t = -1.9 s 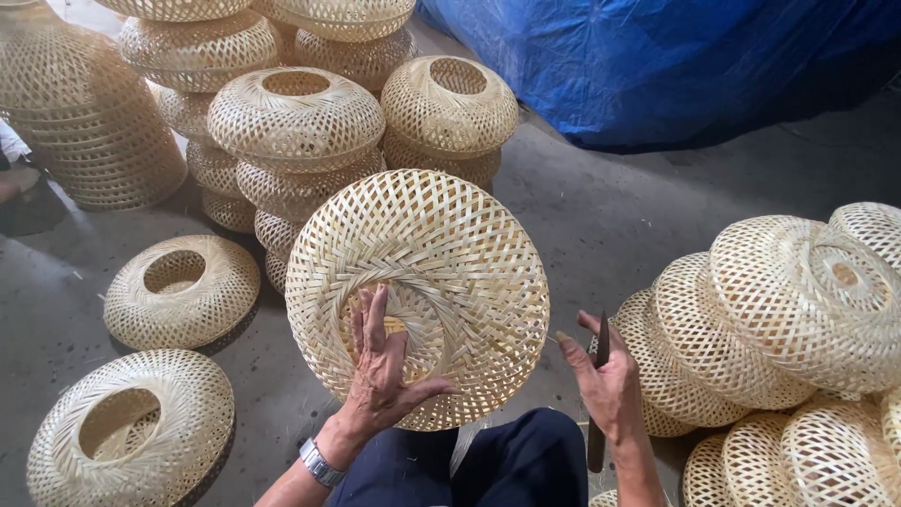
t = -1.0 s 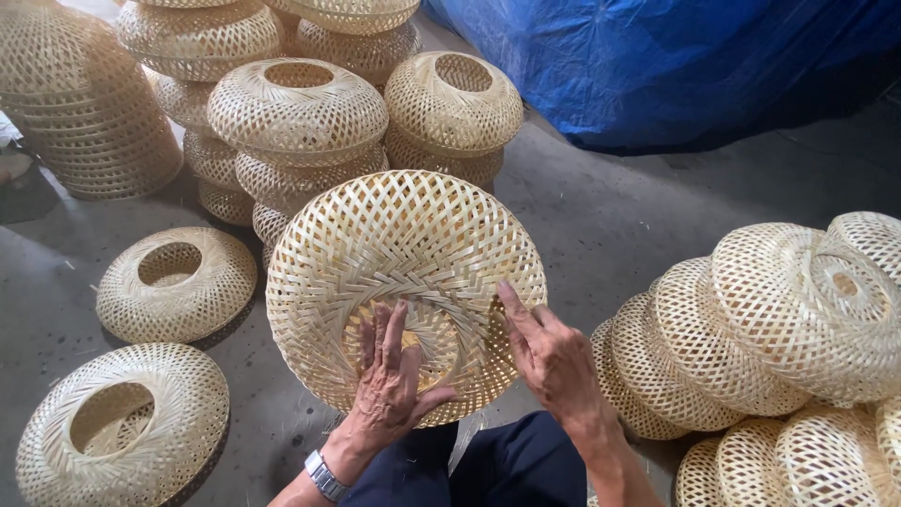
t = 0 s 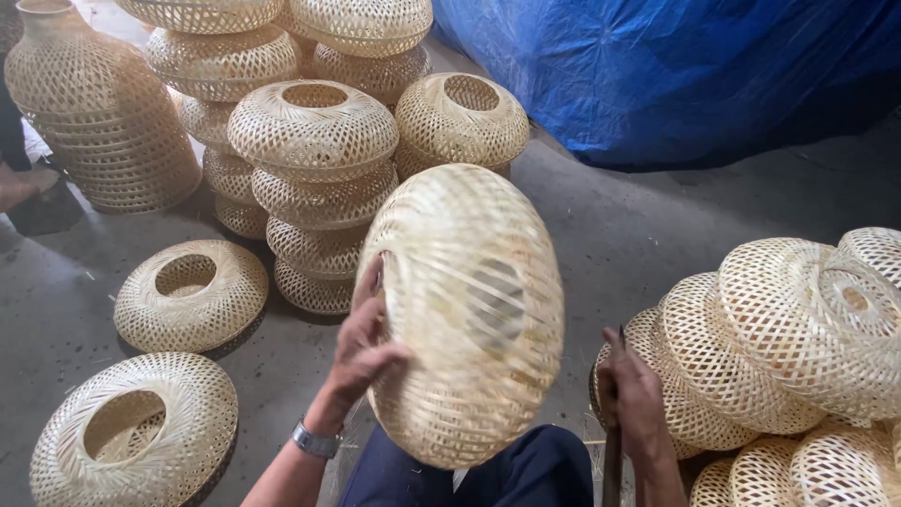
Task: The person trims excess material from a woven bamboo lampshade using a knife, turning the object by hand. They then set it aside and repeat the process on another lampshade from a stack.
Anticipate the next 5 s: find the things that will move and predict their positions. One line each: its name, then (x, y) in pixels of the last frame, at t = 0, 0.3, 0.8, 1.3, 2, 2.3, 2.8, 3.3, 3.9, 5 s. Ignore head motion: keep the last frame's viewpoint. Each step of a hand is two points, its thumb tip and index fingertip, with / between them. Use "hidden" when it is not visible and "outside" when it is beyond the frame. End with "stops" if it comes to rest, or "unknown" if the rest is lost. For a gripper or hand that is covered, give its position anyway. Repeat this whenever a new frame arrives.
round woven bamboo lampshade: (459, 315) (415, 325) (460, 329) (524, 341) outside outside outside outside (664, 481) (664, 481)
dark-bladed knife with wooden handle: (614, 411) (613, 411) (531, 394) (568, 380) (647, 498) outside outside outside hidden hidden
left hand: (416, 352)/(410, 301) (361, 319)/(389, 299) (432, 340)/(431, 317) (444, 399)/(436, 363) (408, 393)/(385, 368) (413, 383)/(396, 355) (426, 387)/(412, 358) (435, 383)/(422, 352) (396, 430)/(366, 382) (318, 423)/(307, 420)
right hand: (618, 347)/(593, 358) (583, 363)/(577, 338) (491, 441)/(511, 366) (524, 421)/(564, 359) outside outside outside outside (610, 491)/(630, 499) unknown

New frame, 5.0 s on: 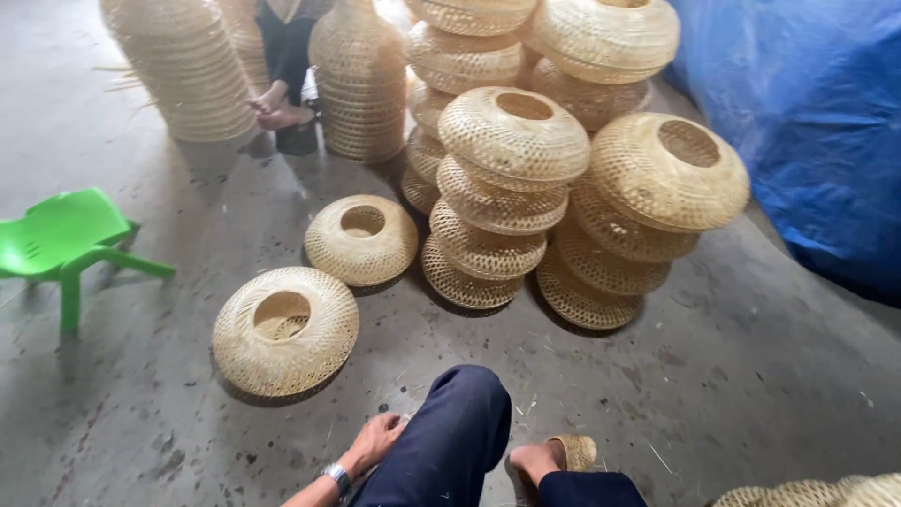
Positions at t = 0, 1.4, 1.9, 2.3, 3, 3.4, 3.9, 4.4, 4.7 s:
round woven bamboo lampshade: (286, 331) (265, 352) (324, 379) (485, 453) hidden hidden outside (705, 465) outside
left hand: (407, 426)/(398, 417) (305, 425)/(290, 401) unknown

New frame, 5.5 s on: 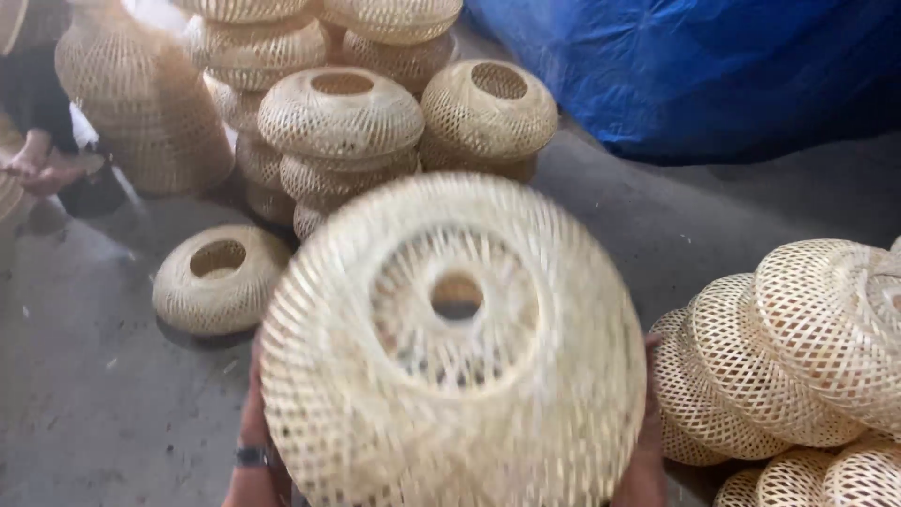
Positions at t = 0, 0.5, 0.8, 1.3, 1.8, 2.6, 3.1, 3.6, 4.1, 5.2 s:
round woven bamboo lampshade: (452, 345) (483, 380) (445, 376) (453, 301) (450, 281) (410, 289) (410, 298) (376, 268) (410, 272) (435, 303)
dark-bladed knife with wooden handle: hidden hidden (596, 472) (576, 425) (577, 416) (530, 367) (485, 365) (519, 347) (494, 368) (488, 355)
left hand: (294, 325)/(322, 307) (322, 287)/(370, 279) (346, 301)/(390, 294) (387, 281)/(417, 271) (382, 266)/(406, 256) (365, 286)/(368, 257) (369, 295)/(383, 278) (313, 265)/(326, 261) (334, 274)/(358, 257) (365, 287)/(388, 277)
right hand: (765, 376)/(652, 324) (653, 429)/(601, 408) (609, 398)/(582, 403) (576, 390)/(567, 374) (594, 382)/(570, 363) (493, 356)/(508, 315) (452, 365)/(473, 312) (526, 356)/(517, 324) (487, 372)/(507, 316) (480, 368)/(493, 302)

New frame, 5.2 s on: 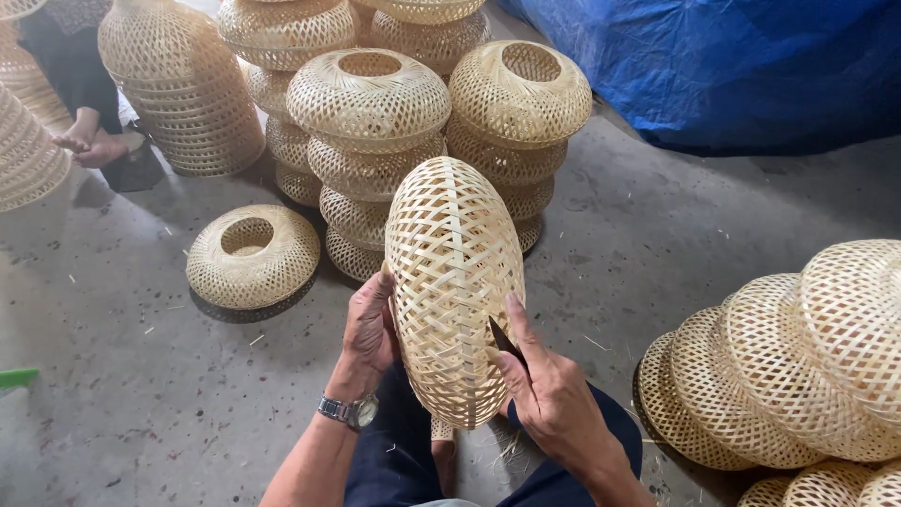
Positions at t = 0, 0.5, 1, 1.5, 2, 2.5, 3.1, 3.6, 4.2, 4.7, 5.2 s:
round woven bamboo lampshade: (453, 292) (454, 293) (460, 308) (460, 300) (463, 313) (464, 301) (459, 288) (446, 275) (441, 268) (443, 268) (461, 291)
dark-bladed knife with wooden handle: (507, 346) (507, 339) (529, 347) (505, 350) (531, 354) (518, 357) (519, 350) (518, 343) (522, 335) (540, 351) (544, 354)
left hand: (384, 274)/(406, 265) (388, 281)/(410, 268) (389, 285)/(418, 273) (394, 291)/(417, 277) (383, 289)/(416, 281) (388, 287)/(417, 274) (408, 292)/(418, 280) (428, 298)/(426, 277) (438, 300)/(432, 281) (451, 297)/(443, 284) (437, 290)/(440, 278)
right hand: (498, 359)/(512, 292) (498, 345)/(495, 302) (527, 345)/(540, 300) (499, 352)/(519, 293) (528, 360)/(552, 305) (511, 370)/(530, 307) (511, 365)/(530, 300) (505, 356)/(535, 291) (515, 354)/(535, 296) (537, 355)/(538, 310) (538, 362)/(569, 306)

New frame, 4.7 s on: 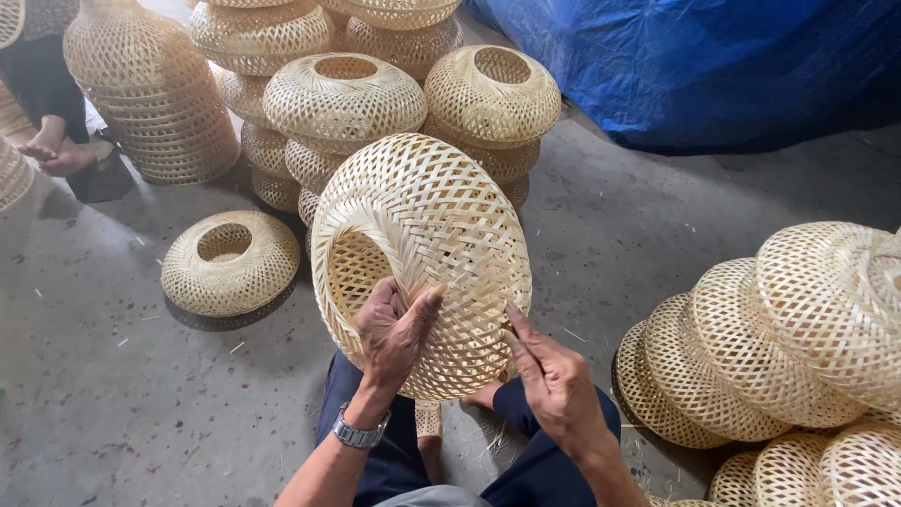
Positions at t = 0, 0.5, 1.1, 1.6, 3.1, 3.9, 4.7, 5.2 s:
round woven bamboo lampshade: (421, 266) (439, 288) (425, 278) (437, 285) (438, 273) (442, 278) (437, 273) (433, 268)
dark-bladed knife with wooden handle: (518, 342) (521, 345) (513, 335) (547, 344) (534, 358) (542, 351) (532, 355) (529, 353)
left hand: (430, 294)/(423, 282) (416, 288)/(419, 277) (424, 299)/(418, 282) (412, 293)/(414, 282) (414, 280)/(416, 265) (420, 281)/(423, 264) stops
right hand: (515, 347)/(514, 303) (516, 353)/(544, 298) (504, 346)/(523, 293) (530, 338)/(549, 288) (531, 352)/(531, 310) (546, 346)/(525, 327) (528, 355)/(530, 313) (532, 352)/(527, 309)

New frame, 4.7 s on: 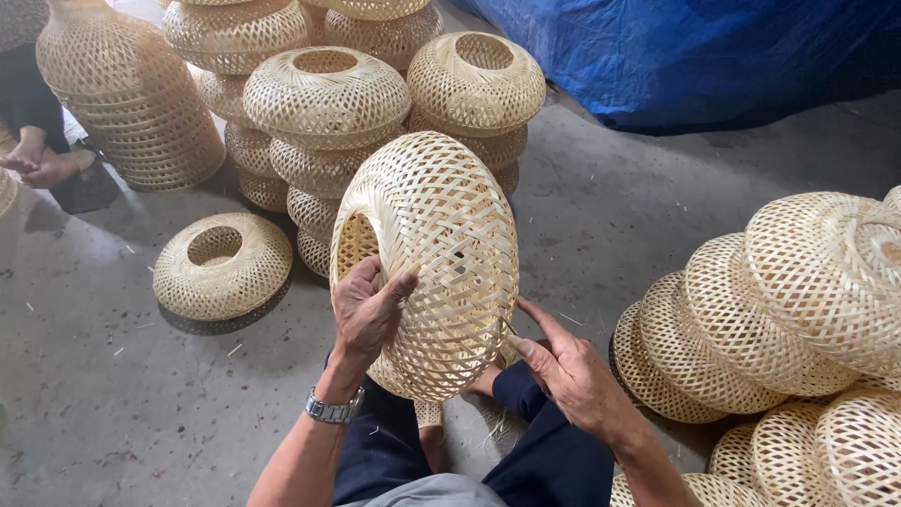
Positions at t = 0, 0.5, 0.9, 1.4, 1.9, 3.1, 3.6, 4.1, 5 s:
round woven bamboo lampshade: (425, 266) (421, 262) (424, 273) (415, 273) (419, 282) (433, 271) (415, 273) (426, 267) (388, 244)
dark-bladed knife with wooden handle: (524, 342) (521, 340) (533, 343) (505, 321) (503, 323) (523, 326) (495, 310) (570, 311) (495, 319)
left hand: (407, 275)/(410, 258) (408, 278)/(409, 260) (406, 278)/(405, 266) (410, 291)/(408, 282) (415, 300)/(413, 292) (431, 282)/(429, 278) (428, 291)/(421, 286) (409, 280)/(409, 274) (431, 288)/(410, 297)
right hand: (520, 342)/(521, 300) (523, 339)/(518, 297) (521, 339)/(529, 294) (496, 333)/(514, 280) (499, 331)/(507, 287) (516, 323)/(535, 274) (486, 320)/(487, 284) (561, 310)/(580, 274) (484, 333)/(507, 272)

